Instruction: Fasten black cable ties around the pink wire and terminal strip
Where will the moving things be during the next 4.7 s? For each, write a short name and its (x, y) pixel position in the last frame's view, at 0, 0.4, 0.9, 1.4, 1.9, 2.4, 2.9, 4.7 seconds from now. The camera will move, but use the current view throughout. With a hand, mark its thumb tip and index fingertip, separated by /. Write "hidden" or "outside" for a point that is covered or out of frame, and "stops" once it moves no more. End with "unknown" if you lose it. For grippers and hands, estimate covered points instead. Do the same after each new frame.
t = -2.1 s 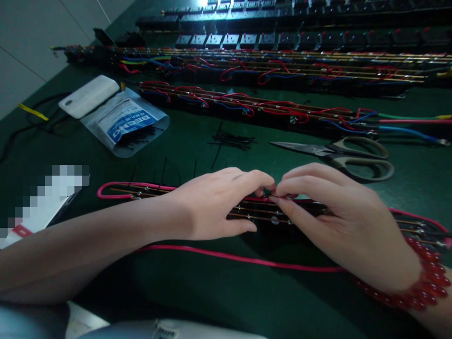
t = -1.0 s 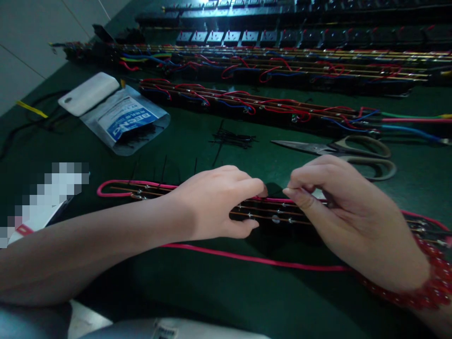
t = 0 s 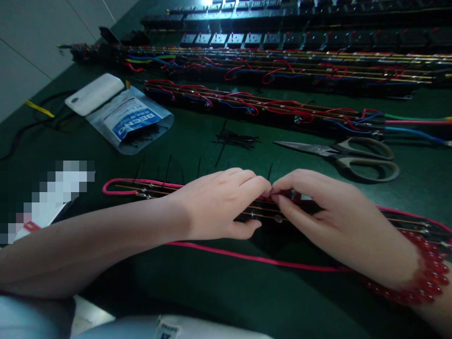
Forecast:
black cable tie: (270, 177) (260, 171) stops
black cable tie: hidden hidden hidden hidden (254, 141) hidden hidden (285, 193)
left hand: (254, 216)/(260, 199) (256, 217)/(259, 198) (256, 208)/(259, 195) (255, 204)/(260, 192) (255, 204)/(261, 194) (255, 203)/(261, 192) (257, 207)/(282, 182) (262, 211)/(279, 192)
right hand: (277, 194)/(271, 199) (276, 194)/(270, 200) (269, 195)/(269, 197) (270, 160)/(266, 138) (261, 149)/(264, 149) unknown

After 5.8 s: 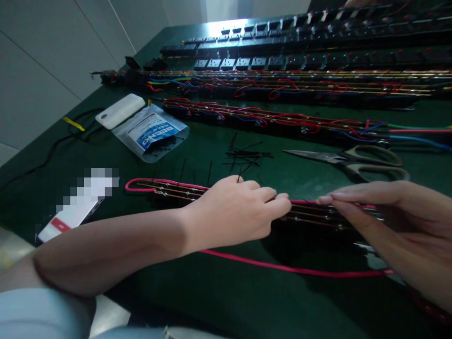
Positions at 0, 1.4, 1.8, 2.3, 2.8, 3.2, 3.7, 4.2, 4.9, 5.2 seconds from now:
black cable tie: hidden (309, 214) (317, 216) (297, 200) (299, 197) (308, 195) (316, 209) stops
left hand: (268, 209)/(281, 199) (289, 231)/(308, 227) (298, 253)/(315, 228) (301, 283)/(317, 243) (297, 280)/(317, 245) (301, 255)/(313, 224) (303, 247)/(319, 217) (301, 244)/(319, 217) (294, 235)/(317, 214) (293, 234)/(317, 213)

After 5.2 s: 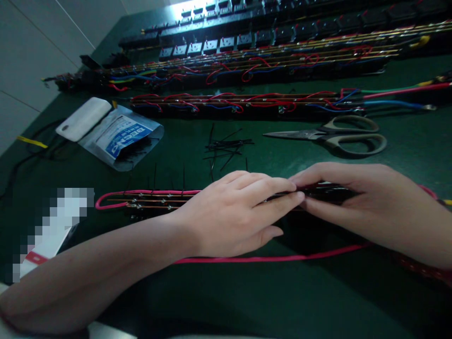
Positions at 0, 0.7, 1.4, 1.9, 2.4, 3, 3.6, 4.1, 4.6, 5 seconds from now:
left hand: (279, 221)/(299, 195) (278, 221)/(299, 196) (275, 215)/(299, 199) (271, 213)/(298, 198) (270, 212)/(297, 201) (269, 211)/(294, 197) (272, 217)/(296, 196) (301, 270)/(300, 209) (294, 245)/(297, 201) (297, 285)/(299, 207)

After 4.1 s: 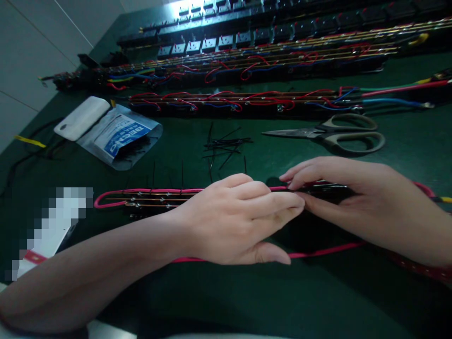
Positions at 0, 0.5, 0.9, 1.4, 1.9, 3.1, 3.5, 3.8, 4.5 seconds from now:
black cable tie: (297, 191) (300, 191) (291, 191) (290, 190) (291, 180) (281, 176) (278, 180) (280, 176) (282, 180)
terminal strip with pink wire: (261, 199) (261, 199) (261, 199) (261, 199) (259, 201) (262, 208) stops
left hand: (298, 267)/(298, 206) (292, 242)/(295, 199) (295, 282)/(297, 204) (304, 282)/(302, 208) (296, 184)/(299, 178) (288, 179)/(285, 180) (285, 169)/(283, 171) (292, 178)/(285, 182) (292, 175)/(289, 181)
right hand: (291, 192)/(286, 188) (294, 193)/(285, 191) (290, 195)/(281, 189) (291, 191)/(285, 193) (301, 217)/(287, 183) (301, 217)/(318, 194) (306, 218)/(313, 190) (304, 218)/(314, 187) (308, 217)/(303, 187)

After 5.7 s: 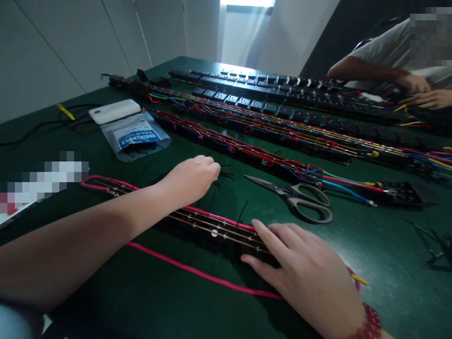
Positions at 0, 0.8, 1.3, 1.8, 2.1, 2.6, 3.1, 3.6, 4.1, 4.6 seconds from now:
black cable tie: (223, 171) (253, 210) (257, 224) (255, 209) (256, 210) (261, 218) (258, 221) (258, 237) (256, 240) (253, 232)
terminal strip with pink wire: (218, 233) (221, 230) (218, 229) (218, 232) (219, 232) (219, 232) (219, 231) (219, 229) (219, 229) (217, 222)
left hand: (214, 174)/(213, 178) (241, 200)/(238, 209) (252, 220)/(243, 224) (234, 190)/(237, 193) (236, 203)/(252, 192) (245, 200)/(242, 209) (245, 204)/(244, 213) (248, 216)/(257, 210) (243, 245)/(247, 223) (242, 240)/(243, 217)
right hand: (248, 251)/(253, 226) (261, 244)/(263, 232) (264, 241)/(259, 237) (273, 232)/(273, 233) (272, 233)/(272, 232) (271, 236)/(272, 237) (272, 243)/(267, 243) (272, 273)/(259, 271) (269, 275)/(262, 274) (269, 268)/(255, 262)

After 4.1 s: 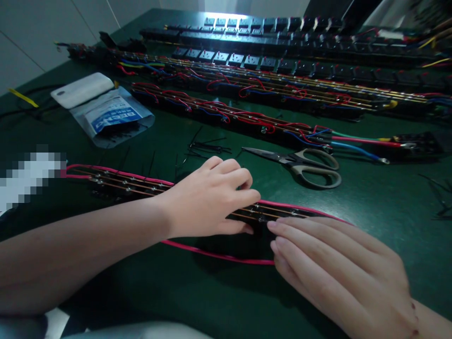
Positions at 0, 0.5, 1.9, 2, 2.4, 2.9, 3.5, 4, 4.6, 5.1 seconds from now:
black cable tie: (261, 215) (257, 207) (258, 194) (260, 195) (270, 202) (272, 203) (274, 203) (274, 202) (274, 205) (277, 210)
left hand: (248, 220)/(250, 198) (246, 216)/(245, 192) (247, 217)/(270, 179) (247, 217)/(266, 189) (248, 220)/(265, 200) (248, 218)/(267, 200) (250, 216)/(270, 213) (249, 217)/(269, 204) (248, 218)/(270, 203) (246, 218)/(263, 201)
right hand: (278, 248)/(270, 249) (277, 242)/(262, 238) (267, 220)/(259, 209) (269, 219)/(262, 209) (273, 213)/(273, 208) (277, 212)/(274, 209) (277, 212)/(274, 210) (277, 211)/(273, 210) (278, 208)/(275, 210) (277, 216)/(279, 222)

